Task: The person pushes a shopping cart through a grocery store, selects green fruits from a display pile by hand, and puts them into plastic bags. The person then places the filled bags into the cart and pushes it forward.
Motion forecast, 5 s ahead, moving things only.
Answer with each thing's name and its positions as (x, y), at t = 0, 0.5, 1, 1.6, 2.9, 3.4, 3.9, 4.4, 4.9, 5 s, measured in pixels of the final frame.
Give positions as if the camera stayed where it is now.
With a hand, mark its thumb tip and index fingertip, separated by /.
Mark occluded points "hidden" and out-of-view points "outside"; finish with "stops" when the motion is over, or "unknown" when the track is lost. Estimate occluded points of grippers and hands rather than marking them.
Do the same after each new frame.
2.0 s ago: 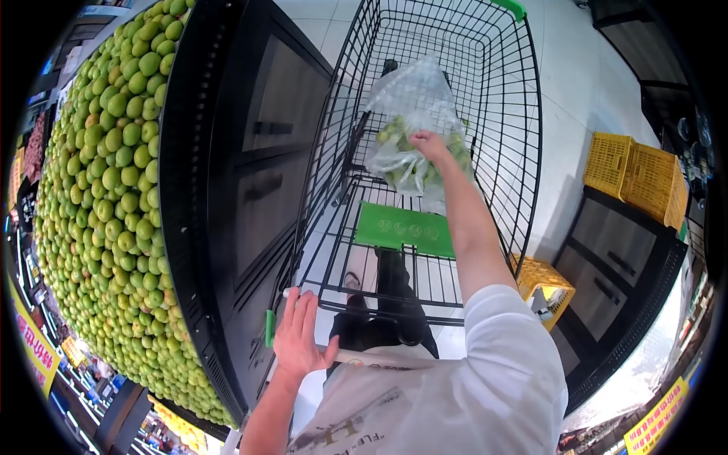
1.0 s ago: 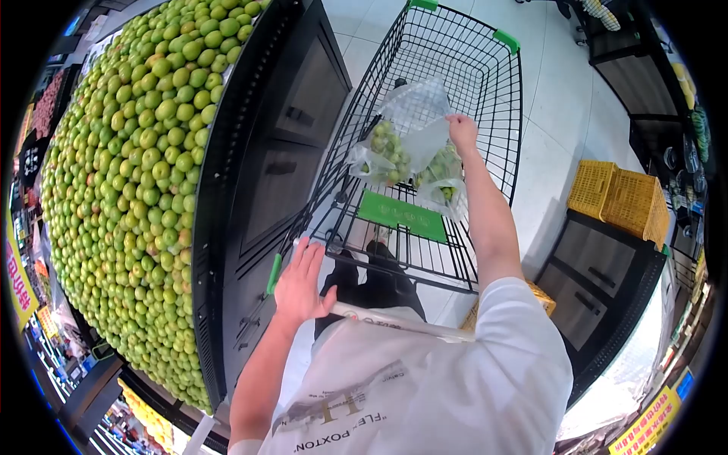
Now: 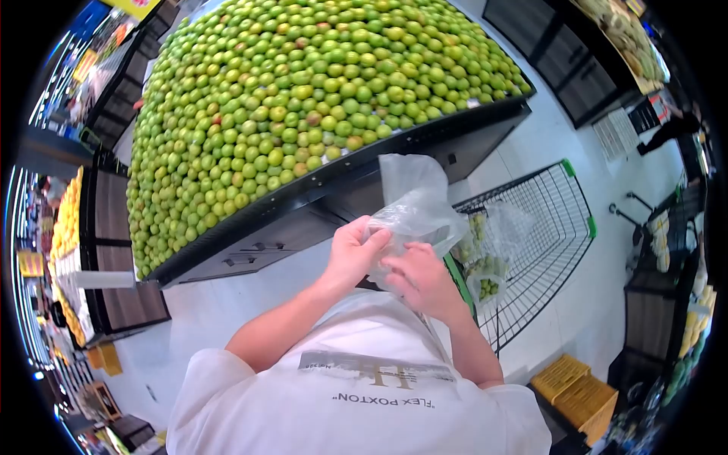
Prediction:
clear plastic bag: (414, 210) (259, 157) (225, 171) (239, 150) (255, 148) (248, 148) (246, 146) (250, 155) (242, 151) (240, 148)
left hand: (387, 232)/(390, 229) (238, 261)/(244, 257) (192, 182)/(191, 177) (240, 179)/(242, 147) (220, 162)/(214, 156) (211, 161)/(213, 162) (210, 159)/(211, 161) (209, 164)/(208, 164) (212, 164)/(196, 150) (213, 164)/(194, 147)
right hand: (390, 281)/(384, 270) (298, 180)/(295, 146) (255, 204)/(224, 184) (260, 162)/(242, 151) (308, 75)/(300, 64) (269, 78)/(266, 65) (260, 187)/(250, 185) (305, 79)/(298, 60) (327, 83)/(312, 73) (326, 83)/(310, 73)

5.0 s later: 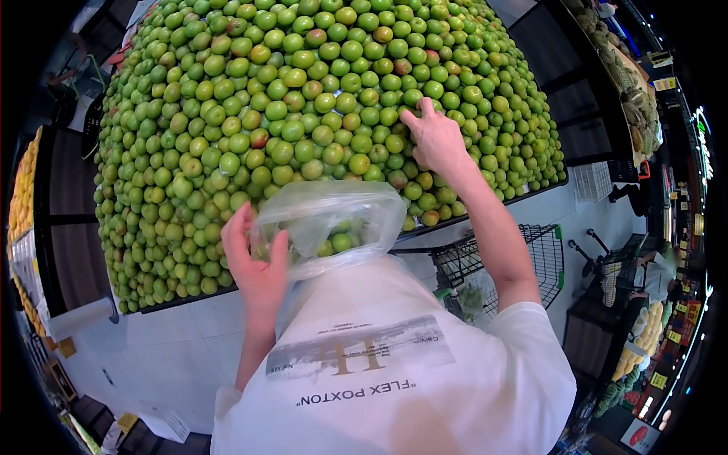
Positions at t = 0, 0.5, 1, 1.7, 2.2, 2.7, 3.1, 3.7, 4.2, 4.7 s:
clear plastic bag: (330, 227) (338, 218) (308, 235) (312, 235) (311, 222) (304, 233) (305, 232) (305, 226) (305, 221) (303, 230)
green round fruit: (411, 123) (324, 247) (310, 234) hidden hidden hidden hidden hidden hidden hidden
left hand: (278, 237)/(245, 205) (284, 215)/(273, 195) (249, 208)/(252, 209) (271, 259)/(256, 249) (263, 250)/(266, 255) (254, 249)/(260, 255) (253, 249)/(259, 256) unknown
right hand: (423, 141)/(409, 119) (334, 268)/(311, 242) (314, 223)/(299, 210) (304, 154)/(291, 116) (313, 271)/(284, 247) (283, 159)/(276, 149) (303, 150)/(290, 131) (324, 154)/(319, 133) (297, 266)/(281, 257) (311, 120)/(307, 113)

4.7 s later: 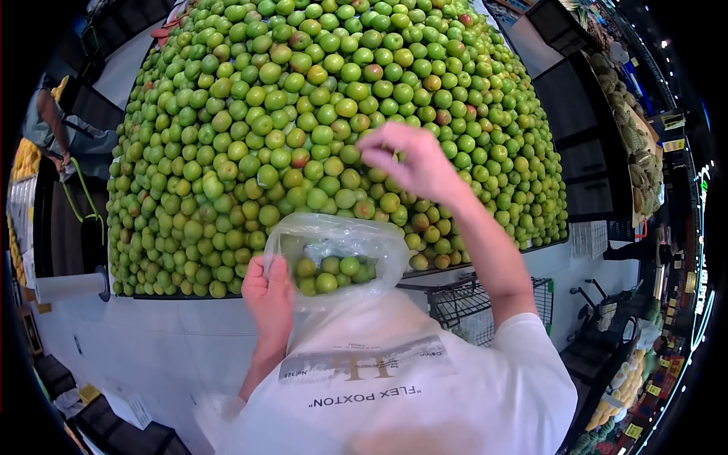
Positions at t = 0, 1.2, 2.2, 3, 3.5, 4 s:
right hand: (368, 158)/(366, 150) (381, 34)/(372, 13) (331, 214)/(323, 203) (349, 53)/(343, 34) (346, 52)/(349, 35) (313, 295)/(294, 277)

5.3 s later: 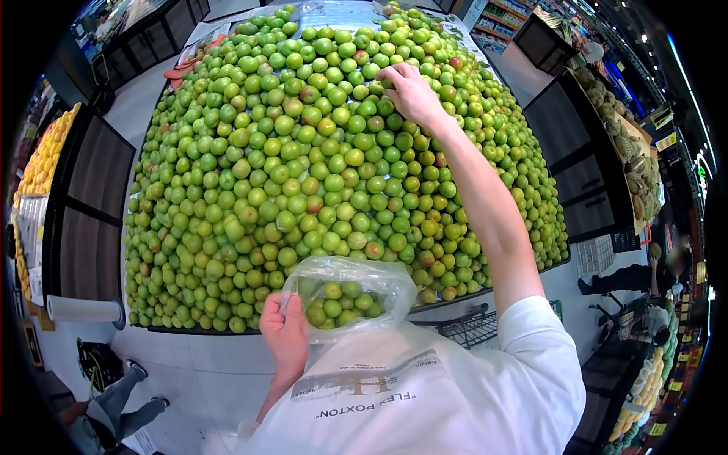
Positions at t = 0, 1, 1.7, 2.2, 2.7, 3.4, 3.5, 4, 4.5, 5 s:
right hand: (385, 93)/(378, 80) (344, 213)/(338, 206) (338, 105)/(320, 84) (353, 329)/(320, 314) (317, 237)/(311, 232) (295, 93)/(284, 83) (291, 92)/(282, 81) (340, 319)/(324, 306) (329, 225)/(318, 218) (301, 117)/(286, 104)

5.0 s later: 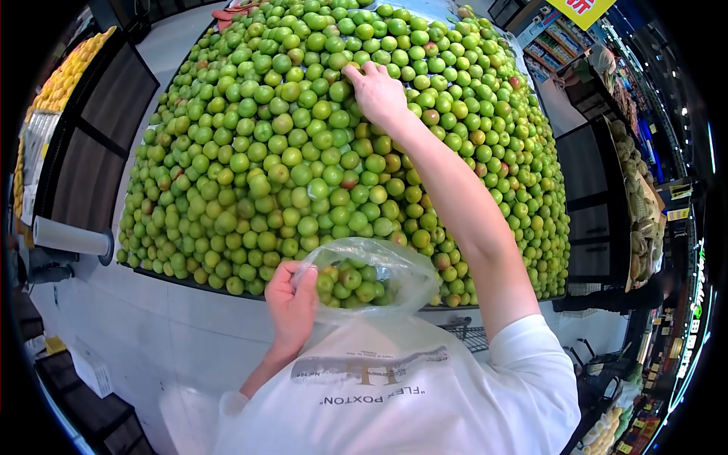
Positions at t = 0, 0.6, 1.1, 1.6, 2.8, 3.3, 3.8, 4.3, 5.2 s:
left hand: (310, 270)/(311, 272) (316, 265)/(317, 270) (295, 262)/(296, 269) (299, 263)/(301, 267) (313, 265)/(313, 269) (304, 259)/(303, 263) (307, 260)/(306, 265) (304, 263)/(306, 267) (295, 261)/(296, 264)
right hand: (360, 89)/(348, 72) (361, 305)/(339, 290) (368, 298)/(346, 279) (502, 116)/(508, 105) (350, 320)/(339, 300) (361, 272)/(349, 255) (470, 117)/(464, 97) (469, 104)/(469, 88) (386, 267)/(370, 242)

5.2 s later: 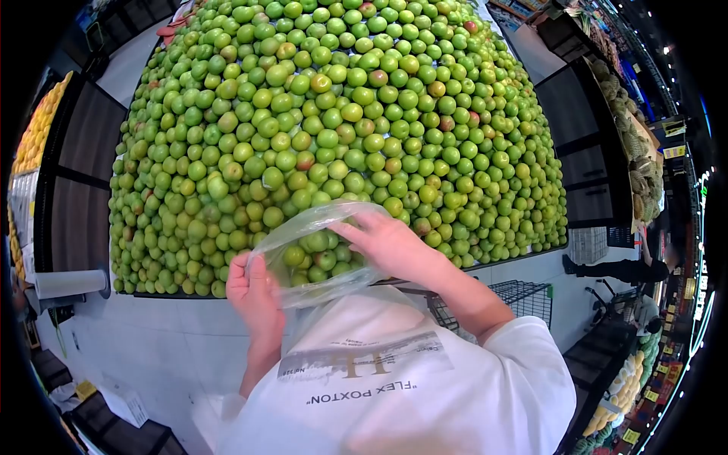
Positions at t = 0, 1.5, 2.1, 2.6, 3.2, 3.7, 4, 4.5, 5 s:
green round fruit: hidden hidden hidden hidden (411, 101) (411, 101) (411, 98) (419, 99) (346, 227)
right hand: (353, 245)/(328, 222) (324, 288)/(299, 274) (400, 87)/(398, 62) (392, 84)/(382, 54) (320, 292)/(289, 264) (346, 233)/(343, 221) (410, 108)/(410, 87) (416, 96)/(409, 77) (349, 242)/(331, 219)

